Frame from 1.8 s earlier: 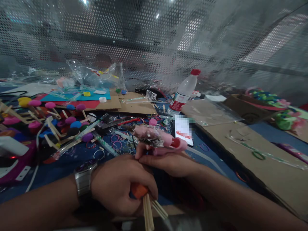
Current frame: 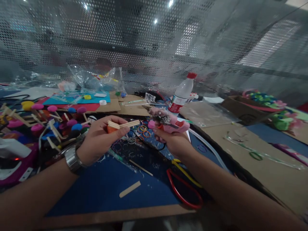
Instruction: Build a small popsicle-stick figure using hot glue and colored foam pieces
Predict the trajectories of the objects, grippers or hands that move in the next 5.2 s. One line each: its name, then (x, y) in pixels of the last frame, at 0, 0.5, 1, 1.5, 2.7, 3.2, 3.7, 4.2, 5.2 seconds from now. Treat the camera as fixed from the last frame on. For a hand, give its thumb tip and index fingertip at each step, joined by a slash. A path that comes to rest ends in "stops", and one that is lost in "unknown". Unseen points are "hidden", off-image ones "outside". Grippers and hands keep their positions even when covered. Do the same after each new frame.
pink hot glue gun: (166, 121) (164, 121) (160, 119) (154, 115) (146, 112) (148, 114) stops
popsicle-stick figure with orange cap: (118, 127) (117, 126) (117, 128) (114, 125) (108, 120) (113, 124) (116, 129) (120, 132) (120, 135)
scissors with red and yellow handles: (174, 169) (174, 169) (174, 169) (174, 169) (174, 169) (174, 169) (174, 169) (174, 169) (191, 166)
left hand: (131, 127)/(126, 126) (131, 128)/(126, 125) (130, 128)/(127, 125) (126, 124)/(124, 125) (104, 108)/(112, 113) (116, 118)/(118, 118) (126, 122)/(124, 124) (129, 126)/(126, 129) (131, 127)/(127, 128)

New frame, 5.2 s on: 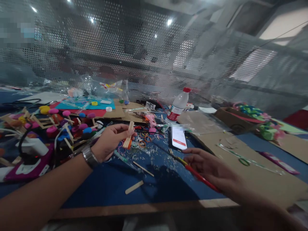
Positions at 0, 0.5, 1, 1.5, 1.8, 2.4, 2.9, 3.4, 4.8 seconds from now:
popsicle-stick figure with orange cap: (128, 137) (126, 144) (130, 150) (130, 150) (130, 152) (130, 155) (131, 156) (131, 157) (131, 158)
scissors with red and yellow handles: (188, 166) (156, 142) (158, 147) (158, 148) (158, 149) (157, 151) (156, 152) stops
left hand: (139, 131)/(134, 132) (141, 135)/(135, 138) (144, 146)/(141, 142) (143, 143)/(142, 141) (145, 145)/(141, 143) (146, 147)/(141, 149) (147, 148)/(141, 151) (148, 150)/(142, 151) (146, 149)/(144, 150)
right hand: (191, 173)/(180, 152) (151, 152)/(143, 131) (153, 159)/(146, 136) (157, 153)/(147, 137) (157, 154)/(147, 138) (156, 159)/(146, 141) (155, 161)/(145, 142) (157, 161)/(147, 143) (158, 162)/(148, 143)

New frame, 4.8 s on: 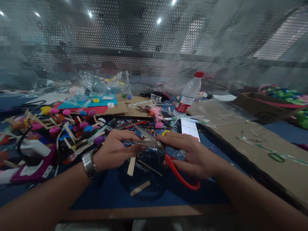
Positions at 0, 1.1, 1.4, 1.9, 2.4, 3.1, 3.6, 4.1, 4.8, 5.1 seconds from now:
popsicle-stick figure with orange cap: (133, 158) (131, 166) (129, 165) (129, 162) (131, 160) (132, 163) (132, 165) (134, 163) (137, 171) (136, 172)
scissors with red and yellow handles: (165, 151) (168, 156) (168, 157) (173, 149) (168, 150) (168, 153) (169, 155) (166, 152) (169, 161) (169, 162)
left hand: (149, 148)/(147, 148) (149, 156)/(145, 160) (151, 156)/(144, 162) (152, 154)/(145, 157) (149, 149)/(146, 150) (149, 149)/(147, 153) (150, 152)/(146, 157) (149, 149)/(146, 151) (153, 158)/(152, 161) (153, 160)/(149, 164)
right hand: (165, 161)/(152, 140) (167, 167)/(152, 144) (167, 167)/(152, 145) (166, 157)/(156, 136) (165, 162)/(154, 141) (168, 162)/(154, 142) (168, 162)/(154, 144) (159, 169)/(153, 143) (165, 165)/(165, 161) (170, 168)/(165, 161)

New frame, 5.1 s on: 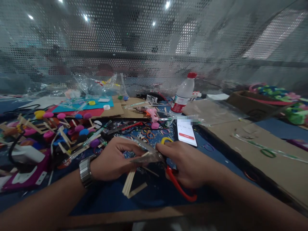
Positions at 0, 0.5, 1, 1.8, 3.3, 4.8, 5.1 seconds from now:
popsicle-stick figure with orange cap: (131, 175) (132, 174) (129, 173) (128, 168) (132, 165) (127, 175) (125, 174)
left hand: (148, 162)/(145, 166) (150, 163)/(145, 169) (151, 164)/(143, 170) (150, 157)/(143, 164) (148, 152)/(148, 151) (151, 172)/(147, 175) (149, 168)/(143, 175)
right hand: (166, 169)/(161, 162) (165, 170)/(157, 161) (170, 170)/(157, 158) (165, 165)/(154, 153) (167, 163)/(155, 151) (168, 163)/(160, 158) (174, 171)/(158, 162)

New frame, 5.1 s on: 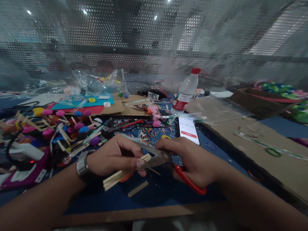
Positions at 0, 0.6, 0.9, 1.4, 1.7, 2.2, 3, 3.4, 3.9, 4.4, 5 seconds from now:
popsicle-stick figure with orange cap: (125, 173) (126, 174) (132, 159) (133, 160) (136, 162) (137, 164) (136, 146) (134, 145) (134, 145) (133, 145) (134, 147)
scissors with red and yellow handles: (171, 162) (167, 158) (173, 149) (169, 153) (170, 153) (172, 155) (170, 153) (170, 151) stops
left hand: (150, 168)/(145, 174) (151, 169)/(149, 171) (146, 145)/(143, 145) (144, 146)/(145, 143) (148, 149)/(149, 146) (149, 150)/(146, 152) (147, 143)/(143, 143) (144, 144)/(143, 141) (145, 145)/(142, 144) (144, 145)/(143, 144) (145, 146)/(148, 146)
right hand: (176, 170)/(160, 161) (167, 162)/(160, 160) (163, 154)/(159, 147) (163, 157)/(164, 154) (167, 158)/(167, 155) (171, 162)/(161, 156) (168, 159)/(162, 153) (169, 159)/(159, 149) (167, 157)/(157, 146) (164, 156)/(162, 152) (163, 157)/(166, 153)

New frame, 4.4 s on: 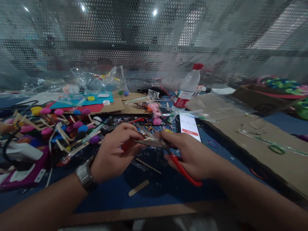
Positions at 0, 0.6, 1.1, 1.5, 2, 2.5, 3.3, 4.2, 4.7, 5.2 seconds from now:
popsicle-stick figure with orange cap: (133, 144) (134, 146) (138, 150) (139, 143) (140, 144) (141, 145) (146, 154) (146, 156) stops
scissors with red and yellow handles: (169, 150) (169, 150) (170, 151) (173, 150) (171, 152) (171, 153) (171, 159) stops
left hand: (144, 144)/(143, 143) (145, 145)/(148, 145) (150, 148)/(152, 152) (149, 141)/(149, 149) (153, 145)/(148, 151) (151, 145)/(149, 155) (154, 153)/(147, 166) (155, 158)/(148, 169) (153, 158)/(146, 170) (152, 160)/(145, 173)
right hand: (165, 155)/(162, 150) (164, 156)/(167, 152) (167, 156)/(164, 153) (172, 157)/(162, 148) (170, 158)/(165, 152) (172, 161)/(159, 152) (170, 163)/(151, 146) (167, 164)/(158, 156) (167, 163)/(161, 159) (165, 164)/(158, 156)

